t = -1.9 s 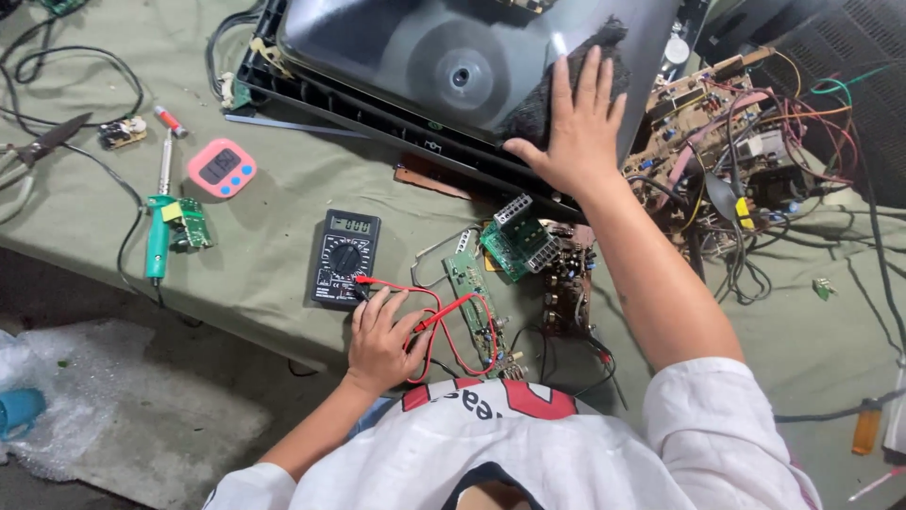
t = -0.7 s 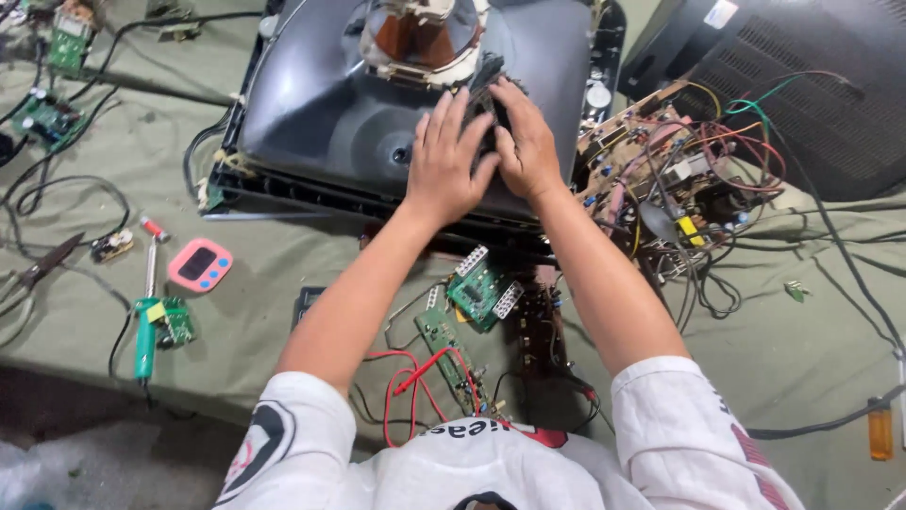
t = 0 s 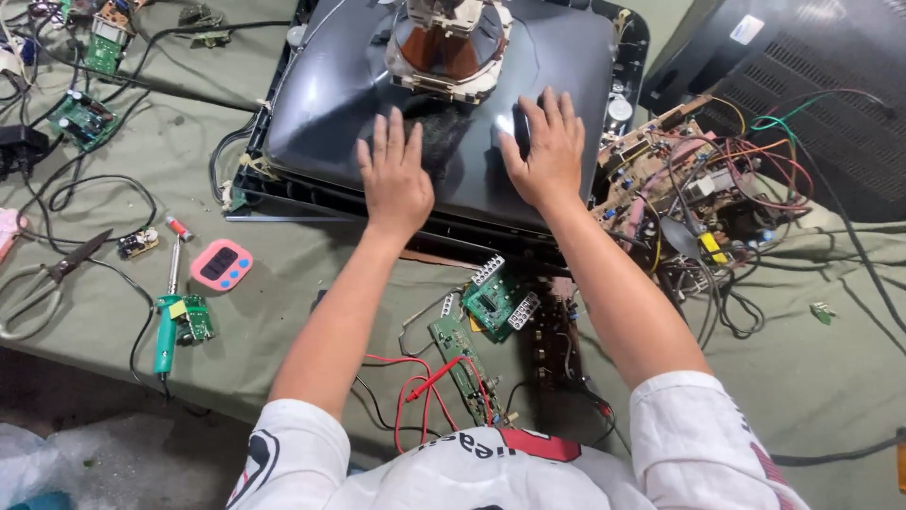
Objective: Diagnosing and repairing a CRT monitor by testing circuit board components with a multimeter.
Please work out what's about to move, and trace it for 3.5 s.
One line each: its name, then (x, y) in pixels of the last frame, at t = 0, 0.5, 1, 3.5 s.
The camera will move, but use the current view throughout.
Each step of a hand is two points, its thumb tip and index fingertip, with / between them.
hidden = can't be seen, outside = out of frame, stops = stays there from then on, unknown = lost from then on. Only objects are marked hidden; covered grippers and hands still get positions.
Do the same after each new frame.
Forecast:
dark cleaning cloth: (422, 130) (350, 55) (354, 95) hidden
left hand: (417, 168)/(418, 123) (362, 84)/(337, 59) (378, 148)/(347, 109) (357, 92)/(341, 83)

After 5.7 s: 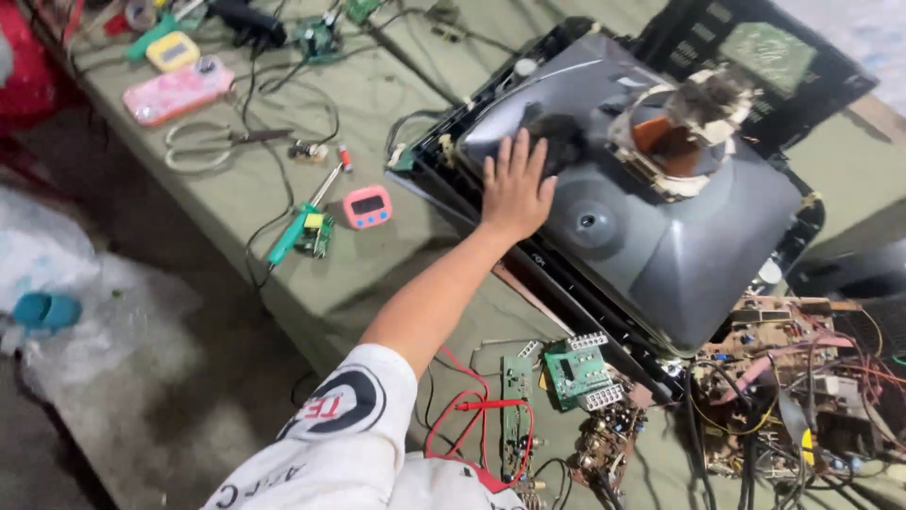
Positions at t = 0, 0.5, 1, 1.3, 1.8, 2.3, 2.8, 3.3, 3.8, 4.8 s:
dark cleaning cloth: (552, 139) (534, 102) (519, 112) (523, 129) (519, 95) (505, 111) (560, 121) (563, 122) (564, 116) (541, 119)
left hand: (554, 178)/(545, 138) (541, 131)/(524, 104) (526, 136)/(511, 111) (530, 169)/(516, 128) (531, 117)/(511, 86) (517, 139)/(500, 105) (555, 141)/(554, 119) (554, 135)/(557, 108) (560, 126)/(558, 97) (542, 128)/(541, 96)

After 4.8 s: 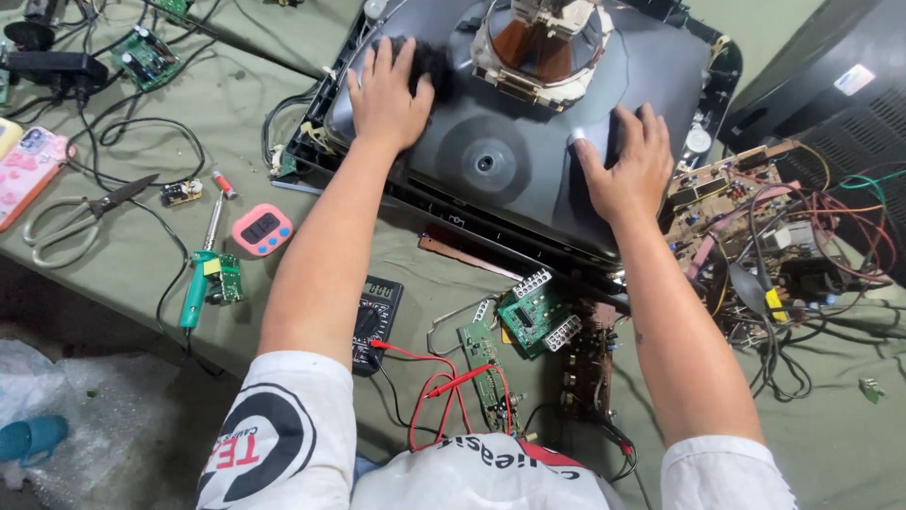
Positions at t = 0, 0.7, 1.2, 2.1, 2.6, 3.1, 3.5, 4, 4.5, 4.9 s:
dark cleaning cloth: (422, 68) (439, 101) (400, 175) (323, 325) (470, 417) (486, 436) (488, 444) (485, 439) (485, 431) (443, 400)
left hand: (426, 78)/(413, 41) (448, 123)/(427, 73) unknown
right hand: (582, 138)/(617, 107) (584, 140)/(618, 109) (583, 137)/(617, 106) (598, 322)/(594, 301) (579, 444)/(577, 432) (563, 432)/(560, 422) (600, 419)/(598, 409) (631, 426)/(630, 417) (631, 442)/(635, 437) (601, 451)/(613, 425)

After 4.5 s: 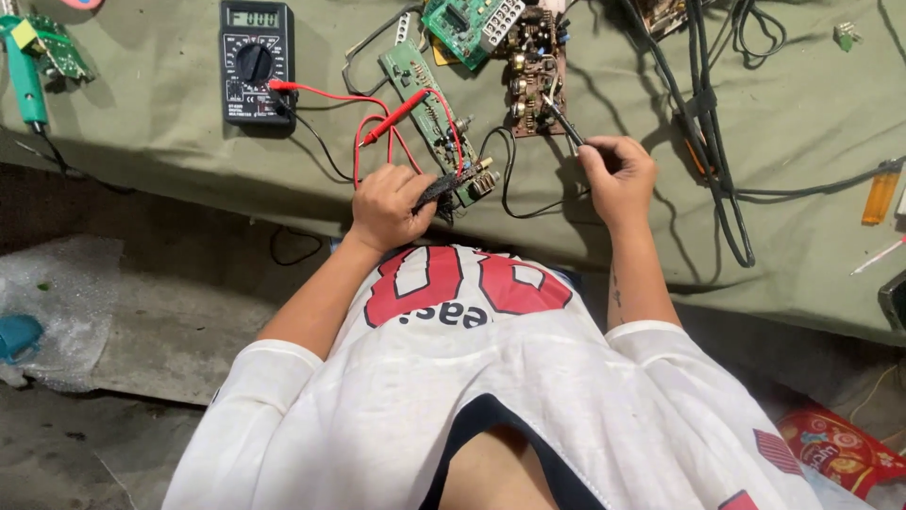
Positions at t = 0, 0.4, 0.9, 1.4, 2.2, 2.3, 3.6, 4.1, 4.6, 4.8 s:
dark cleaning cloth: (437, 193) (384, 167) (392, 214) (540, 195) (615, 88) stops
red multimeter probe: (395, 116) (395, 116) (395, 116) (395, 116) (397, 112) (399, 104) (431, 160) (436, 121) (399, 166) (381, 152)
black multimeter probe: (568, 127) (550, 150) (594, 165) (626, 153) (704, 126) (667, 134) (482, 99) (497, 90) (483, 135) (509, 147)
left hand: (438, 200)/(433, 182) (362, 157)/(373, 161) (364, 215)/(366, 198) (509, 223)/(530, 216) (391, 128)/(377, 108) (394, 123)/(386, 113) (442, 160)/(441, 131) (469, 186)/(453, 156) (428, 152)/(436, 154) (415, 132)/(418, 127)
right hand: (583, 146)/(587, 141) (554, 169)/(564, 138) (601, 184)/(587, 168) (540, 192)/(548, 182) (602, 199)/(696, 137) (610, 199)/(671, 128) (457, 146)/(457, 136) (463, 132)/(469, 132) (465, 175)/(471, 164) (533, 138)/(511, 144)

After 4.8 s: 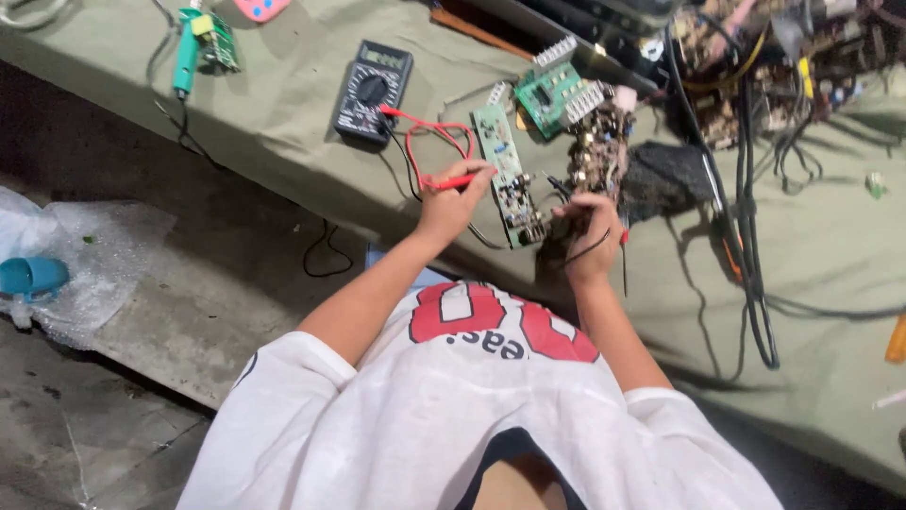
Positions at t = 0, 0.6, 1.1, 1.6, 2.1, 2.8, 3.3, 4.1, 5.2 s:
red multimeter probe: (456, 181) (468, 180) (481, 189) (488, 181) (485, 188) stops
left hand: (490, 172)/(493, 169) (501, 184)/(497, 186) (511, 190)/(505, 190) stops
right hand: (592, 200)/(569, 202) (569, 195)/(577, 216) (558, 192)/(555, 206) stops

